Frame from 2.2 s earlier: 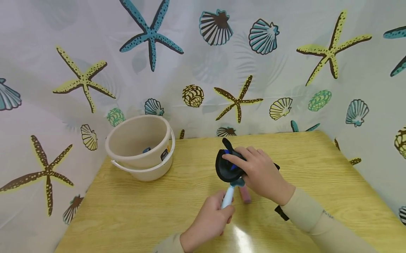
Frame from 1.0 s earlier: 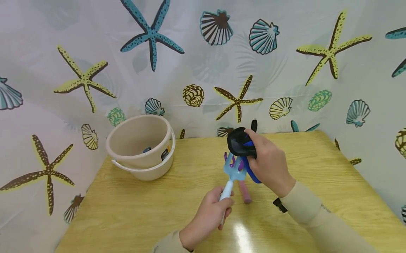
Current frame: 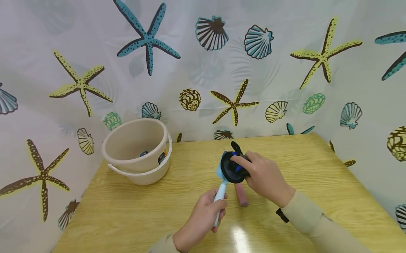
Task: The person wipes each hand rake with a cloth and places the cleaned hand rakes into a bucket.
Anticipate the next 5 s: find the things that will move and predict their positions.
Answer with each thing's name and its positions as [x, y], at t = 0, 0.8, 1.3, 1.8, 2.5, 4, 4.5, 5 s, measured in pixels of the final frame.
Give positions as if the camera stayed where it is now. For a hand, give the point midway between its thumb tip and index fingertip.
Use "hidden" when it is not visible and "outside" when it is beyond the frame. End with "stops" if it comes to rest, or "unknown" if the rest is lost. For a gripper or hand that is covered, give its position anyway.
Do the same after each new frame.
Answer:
light blue hand rake: [223, 186] [225, 191] [227, 190] [224, 189] [221, 189] [214, 184] [214, 188] [213, 185]
blue and black cloth: [235, 167] [241, 183] [233, 167] [225, 167] [230, 170] [247, 148] [234, 162] [224, 159]
left hand: [228, 196] [230, 198] [232, 200] [229, 198] [226, 194] [217, 191] [216, 193] [213, 195]
right hand: [236, 164] [229, 173] [234, 157] [231, 174] [232, 182] [251, 154] [237, 166] [227, 167]

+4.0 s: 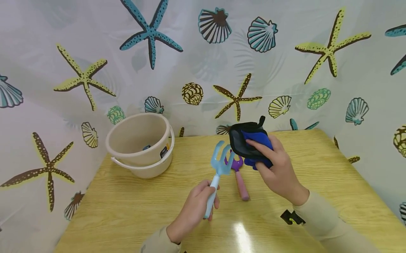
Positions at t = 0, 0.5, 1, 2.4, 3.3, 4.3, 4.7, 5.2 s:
light blue hand rake: [216, 179] [216, 183] [215, 180] [214, 184] [219, 187] [223, 182] [218, 166] [215, 166]
blue and black cloth: [250, 143] [236, 156] [227, 154] [215, 164] [217, 168] [251, 155] [248, 169] [257, 151]
left hand: [219, 185] [218, 187] [215, 189] [216, 190] [218, 193] [222, 187] [218, 173] [216, 172]
right hand: [253, 149] [239, 161] [229, 162] [220, 169] [222, 174] [255, 154] [247, 159] [261, 143]

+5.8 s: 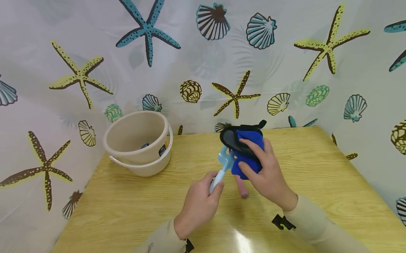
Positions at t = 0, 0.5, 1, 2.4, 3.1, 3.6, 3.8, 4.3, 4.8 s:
light blue hand rake: [222, 173] [223, 178] [227, 180] [221, 171] [221, 169] [222, 175] [224, 175] [226, 178] [228, 181]
blue and black cloth: [245, 147] [248, 149] [250, 151] [243, 141] [232, 140] [223, 150] [221, 149] [224, 147] [236, 140]
left hand: [223, 176] [222, 188] [227, 187] [223, 180] [222, 178] [222, 184] [223, 184] [224, 188] [227, 191]
right hand: [241, 150] [248, 141] [249, 144] [239, 143] [231, 142] [225, 155] [223, 156] [224, 152] [234, 140]

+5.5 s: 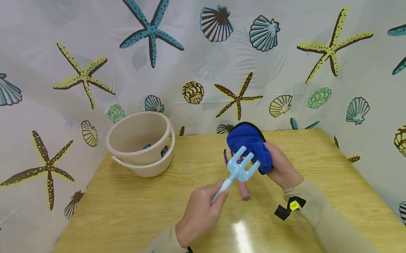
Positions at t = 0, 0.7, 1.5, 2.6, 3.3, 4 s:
blue and black cloth: [249, 145] [255, 148] [266, 143] [270, 125] [230, 162] [233, 159]
right hand: [256, 143] [261, 147] [260, 145] [257, 131] [228, 170] [231, 166]

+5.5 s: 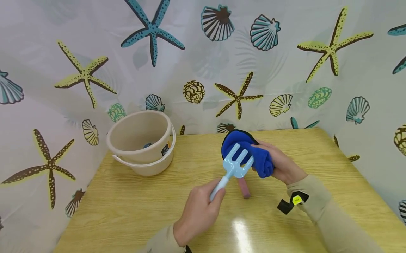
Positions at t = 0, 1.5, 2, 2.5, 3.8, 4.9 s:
light blue hand rake: [225, 179] [225, 188] [227, 184] [221, 189] [155, 140] [139, 122]
blue and black cloth: [247, 151] [226, 170] [230, 165] [233, 172] [261, 160] [266, 165]
left hand: [226, 185] [230, 190] [229, 189] [225, 186] [162, 144] [143, 125]
right hand: [248, 143] [228, 173] [233, 169] [233, 172] [258, 159] [264, 163]

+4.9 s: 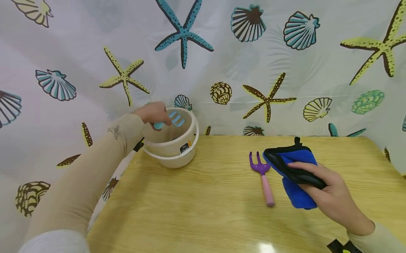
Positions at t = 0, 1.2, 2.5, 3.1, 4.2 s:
light blue hand rake: [167, 122] [170, 140] stops
blue and black cloth: [295, 173] [304, 172] [302, 176] [298, 169] [252, 167]
purple hand rake with pink handle: [264, 178] [264, 178] [258, 169] [246, 171] [246, 189]
left hand: [171, 124] [207, 138] [260, 186] [245, 178] [245, 199]
right hand: [292, 171] [300, 167] [298, 171] [294, 163] [257, 163]

